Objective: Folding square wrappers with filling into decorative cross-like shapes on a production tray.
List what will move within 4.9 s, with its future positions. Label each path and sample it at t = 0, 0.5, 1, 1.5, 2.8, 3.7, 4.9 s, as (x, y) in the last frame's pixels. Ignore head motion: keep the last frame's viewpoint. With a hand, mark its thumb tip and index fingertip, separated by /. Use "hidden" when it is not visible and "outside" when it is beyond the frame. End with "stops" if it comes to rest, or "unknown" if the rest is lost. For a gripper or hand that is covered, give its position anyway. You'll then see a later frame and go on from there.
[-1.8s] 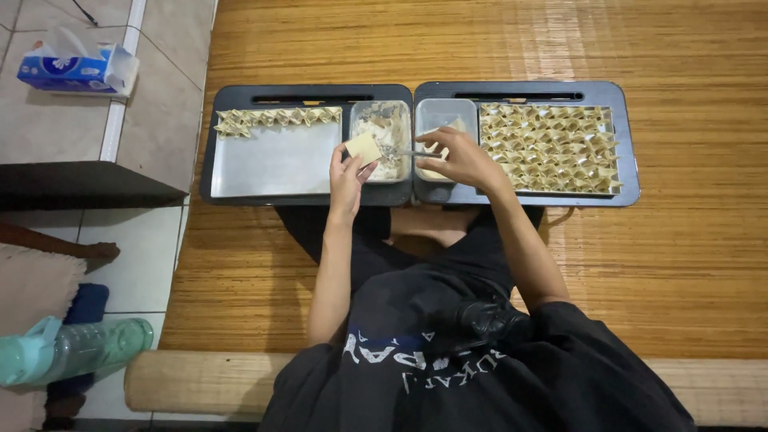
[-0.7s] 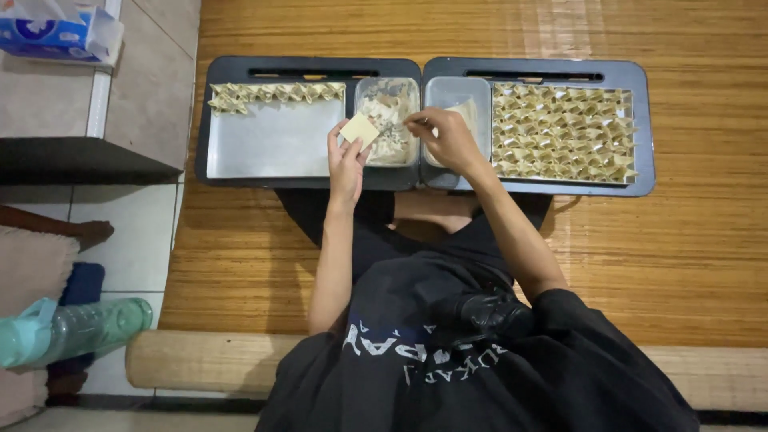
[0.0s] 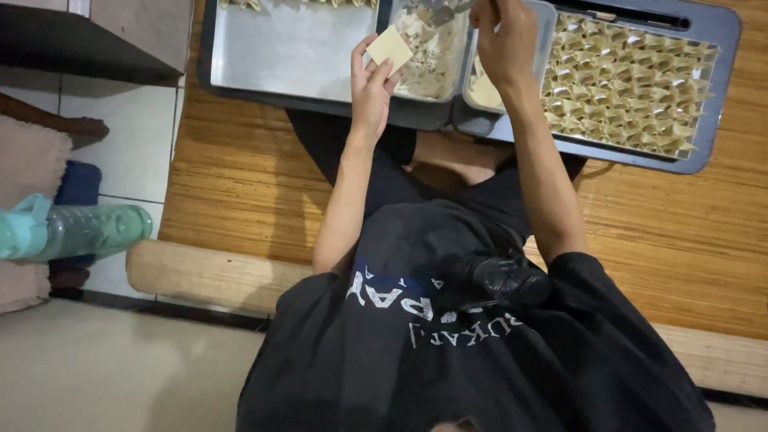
square yellow dough wrapper: (389, 49) (391, 54) (388, 48) (384, 52) (402, 40) (377, 53) (433, 32)
metal fork: (451, 10) (440, 22) (450, 19) (478, 12) (517, 9) (436, 14) (504, 14)
left hand: (390, 64)/(375, 36) (392, 69)/(377, 39) (389, 62)/(374, 34) (383, 66)/(370, 37) (387, 58)/(382, 16) (368, 64)/(364, 37) (414, 49)/(417, 5)
right hand: outside outside outside/(475, 6) outside/(501, 2) (569, 2)/(560, 2) outside (566, 9)/(556, 11)

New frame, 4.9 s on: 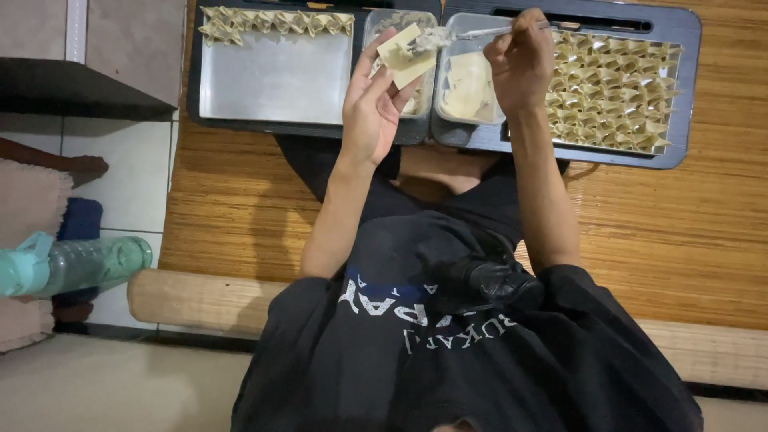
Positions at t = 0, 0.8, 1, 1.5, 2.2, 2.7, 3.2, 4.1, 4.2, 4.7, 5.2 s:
square yellow dough wrapper: (407, 55) (397, 60) (395, 61) (398, 51) (405, 72) (416, 84) (434, 113) stops
metal fork: (473, 34) (515, 19) (492, 23) hidden hidden hidden (431, 60) stops
left hand: (391, 72)/(390, 32) (383, 79)/(387, 40) (383, 80)/(379, 39) (390, 76)/(372, 23) (403, 99)/(380, 50) (417, 114)/(392, 67) (434, 135)/(404, 87) (438, 119)/(427, 96) (438, 118)/(429, 97) (439, 118)/(435, 100) (437, 117)/(435, 104)
right hand: (530, 25)/(522, 27) (568, 16)/(566, 19) (541, 25)/(537, 31) (440, 85)/(432, 85) (445, 77)/(429, 58) (438, 81)/(435, 65) (454, 105)/(449, 90) (440, 123)/(446, 101) (439, 122)/(444, 102) stops

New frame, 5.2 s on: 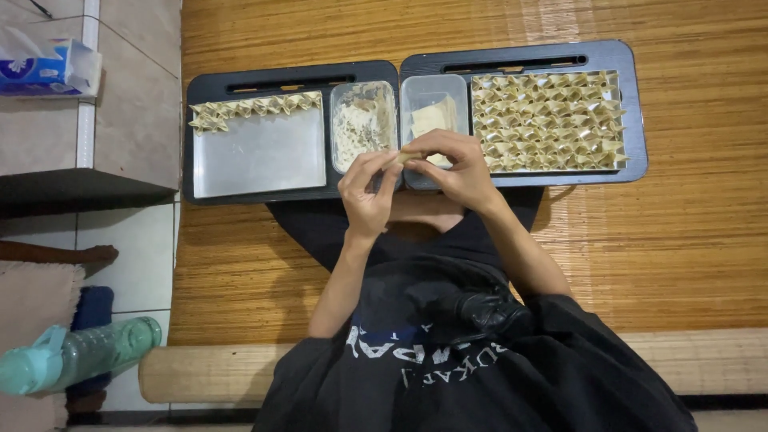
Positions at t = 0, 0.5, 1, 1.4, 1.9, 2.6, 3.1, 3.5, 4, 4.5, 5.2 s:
square yellow dough wrapper: (402, 157) (408, 153) (407, 146) (406, 147) (407, 146) (406, 136) (403, 132) (398, 142) stops
left hand: (404, 162)/(399, 152) (400, 159)/(399, 152) (406, 161)/(406, 149) (404, 161)/(404, 147) (403, 163)/(405, 148) (383, 147)/(383, 131) (388, 149)/(375, 116) (416, 164)/(374, 116) (409, 157)/(377, 129) (407, 157)/(391, 136) (396, 154)/(394, 140)
right hand: (405, 163)/(404, 152) (403, 158)/(405, 141) (405, 152)/(414, 141) (405, 158)/(413, 144) (407, 161)/(410, 143) (417, 138)/(419, 126) (423, 131)/(421, 121) (418, 138)/(416, 124) (405, 165)/(408, 111) (410, 146)/(409, 133) (400, 154)/(400, 130)

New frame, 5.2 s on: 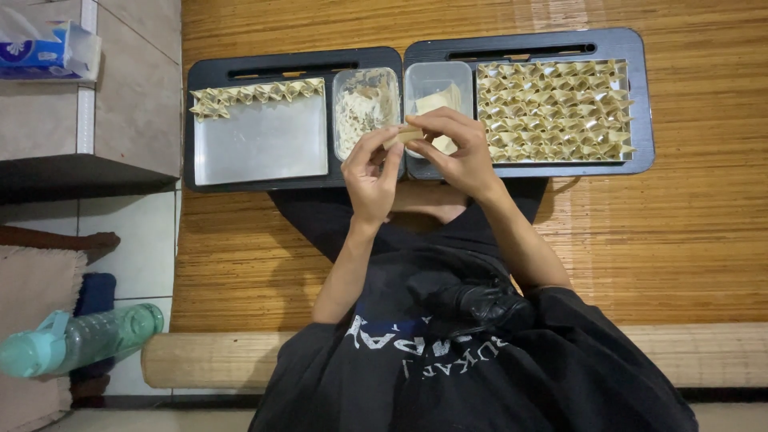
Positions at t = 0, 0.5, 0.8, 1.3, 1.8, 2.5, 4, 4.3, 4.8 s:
square yellow dough wrapper: (404, 136) (402, 136) (408, 133) (411, 135) (405, 135) (407, 133) (418, 151) (426, 156) (425, 154)
left hand: (400, 143)/(398, 128) (402, 142)/(399, 129) (405, 140)/(404, 128) (397, 141)/(400, 128) (401, 142)/(397, 126) (412, 135)/(404, 122) (416, 153)/(414, 145) (425, 161)/(423, 151) (417, 157)/(417, 145)
right hand: (404, 143)/(405, 118) (406, 140)/(407, 128) (410, 136)/(408, 129) (406, 143)/(407, 124) (412, 136)/(412, 120) (432, 119)/(424, 127) (428, 160)/(432, 153) (432, 166)/(438, 159) (429, 168)/(436, 159)

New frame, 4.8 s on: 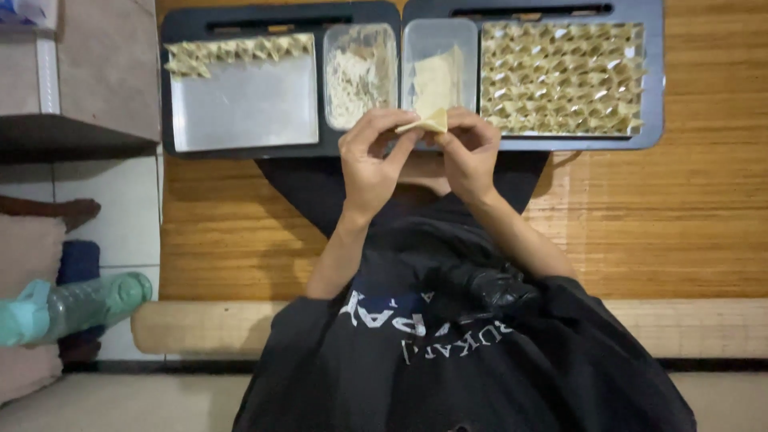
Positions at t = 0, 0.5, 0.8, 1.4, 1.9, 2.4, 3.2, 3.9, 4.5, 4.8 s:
square yellow dough wrapper: (427, 122) (428, 138) (427, 138) (427, 121) (399, 116) (395, 113) (408, 119) (412, 127) (413, 117) (409, 123)
left hand: (419, 126)/(420, 113) (419, 138)/(423, 131) (417, 135)/(424, 129) (398, 136)/(417, 119) (399, 122)/(393, 110) (399, 119)/(387, 114) (393, 123)/(391, 113) (402, 128)/(410, 111) (392, 125)/(399, 112) (395, 128)/(404, 112)
right hand: (430, 137)/(438, 127) (426, 151)/(438, 135) (430, 146)/(433, 131) (428, 128)/(432, 118) (417, 135)/(427, 115) (417, 122)/(421, 118) (426, 116)/(426, 106) (426, 124)/(426, 106) (441, 104)/(432, 73) (426, 125)/(427, 114)

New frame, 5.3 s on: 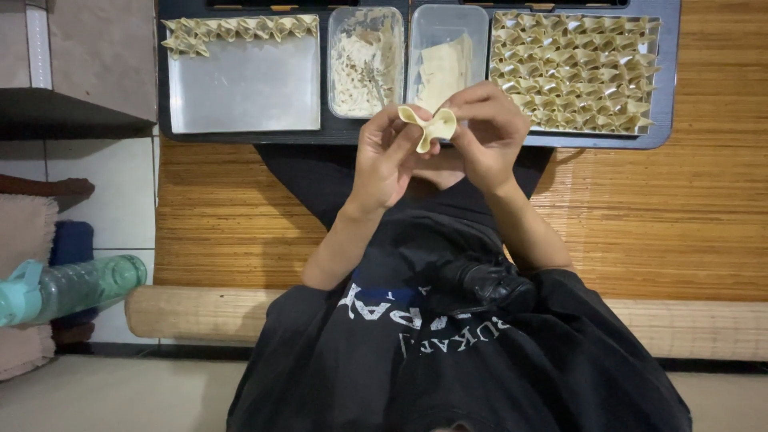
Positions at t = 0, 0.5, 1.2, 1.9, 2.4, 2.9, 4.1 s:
left hand: (419, 131)/(423, 118) (431, 140)/(430, 124) (437, 137)/(433, 127) (423, 127)/(415, 120) (438, 134)/(432, 117) (439, 134)/(438, 122) (429, 123)/(425, 110)
right hand: (446, 126)/(449, 116) (443, 129)/(437, 128) (448, 137)/(445, 123) (424, 150)/(435, 128) (438, 129)/(450, 113) (438, 133)/(443, 117) (429, 121)/(431, 108)

